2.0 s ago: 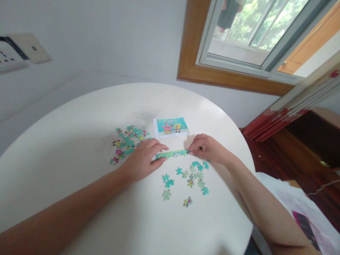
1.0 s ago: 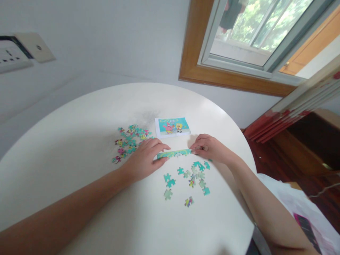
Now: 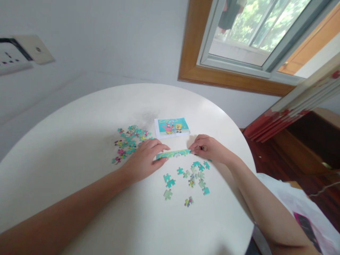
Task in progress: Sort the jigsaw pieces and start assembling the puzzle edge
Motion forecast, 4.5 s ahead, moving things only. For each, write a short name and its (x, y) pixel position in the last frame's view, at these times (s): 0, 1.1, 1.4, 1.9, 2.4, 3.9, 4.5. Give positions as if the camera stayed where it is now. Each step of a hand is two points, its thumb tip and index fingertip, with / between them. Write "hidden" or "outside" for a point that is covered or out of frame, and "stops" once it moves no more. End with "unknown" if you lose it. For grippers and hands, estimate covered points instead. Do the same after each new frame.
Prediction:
right hand: (193, 152)/(189, 152) (205, 141)/(199, 142) (208, 143)/(202, 142) (209, 142)/(203, 145) (215, 158)/(208, 157) (215, 156)/(213, 156) (215, 154)/(208, 153)

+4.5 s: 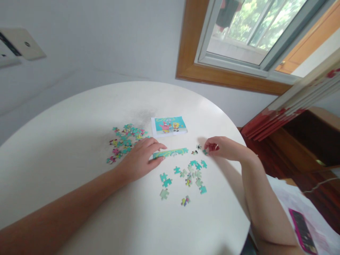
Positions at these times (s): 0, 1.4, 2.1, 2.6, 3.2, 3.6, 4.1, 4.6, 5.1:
teal jigsaw edge piece: (205, 152) (190, 149) stops
black and yellow jigsaw piece: (194, 152) (194, 152) (194, 152) (194, 152) (194, 152) (195, 152) (205, 154) hidden hidden
right hand: (212, 153)/(205, 152) (190, 148)/(191, 148) (195, 142)/(193, 145) (194, 150)/(190, 151) (202, 147)/(197, 149) (201, 153)/(195, 154) (211, 153)/(205, 154) (198, 162)/(194, 163) (202, 162)/(198, 165)

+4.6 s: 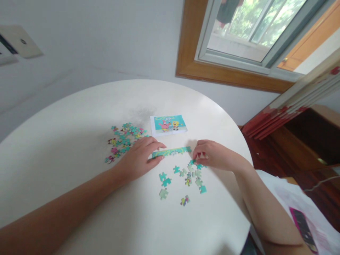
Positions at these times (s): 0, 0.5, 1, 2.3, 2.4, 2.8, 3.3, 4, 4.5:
small teal jigsaw piece: (176, 169) (176, 169) (177, 169) (198, 137) (198, 137) (199, 142) (193, 148) (198, 140) hidden
right hand: (198, 162)/(193, 162) (202, 161)/(198, 164) (182, 171)/(176, 167) (199, 134)/(202, 136) (199, 134)/(203, 136) (200, 138)/(197, 138) (196, 146)/(196, 146) (201, 139)/(200, 140) (196, 141)/(192, 143)

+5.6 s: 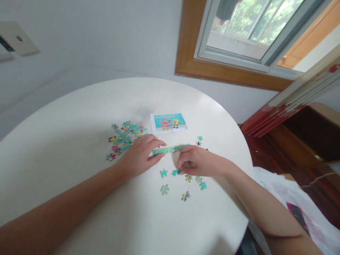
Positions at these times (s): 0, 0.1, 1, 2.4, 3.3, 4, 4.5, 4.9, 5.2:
turquoise jigsaw edge piece: (203, 186) (203, 186) (205, 185) (202, 138) (195, 142) (193, 144) stops
right hand: (181, 174)/(179, 173) (187, 168)/(183, 168) (204, 188)/(206, 185) (204, 138)/(202, 137) (198, 140)/(193, 138) (194, 141)/(190, 140) (200, 144)/(193, 143) (198, 147)/(193, 147) (196, 149)/(193, 147)

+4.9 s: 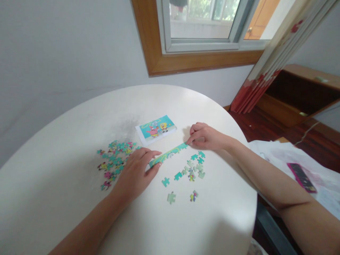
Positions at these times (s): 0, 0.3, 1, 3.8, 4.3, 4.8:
left hand: (157, 163)/(160, 155) (158, 162)/(160, 155) (154, 161)/(156, 154) (144, 155)/(148, 149) stops

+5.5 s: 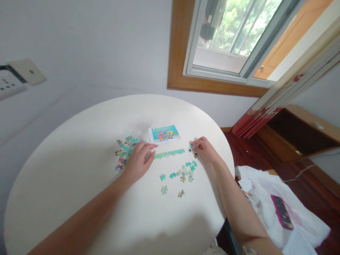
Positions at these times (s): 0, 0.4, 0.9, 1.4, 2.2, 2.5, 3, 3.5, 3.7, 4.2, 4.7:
right hand: (194, 148)/(190, 145) (194, 148)/(194, 147) (197, 146)/(194, 145) (191, 146)/(188, 146) (191, 146)/(188, 145) (190, 148)/(187, 147) (194, 152)/(188, 148) (196, 145)/(192, 142) (196, 144)/(192, 141) (200, 158)/(194, 157) (197, 166)/(193, 160)

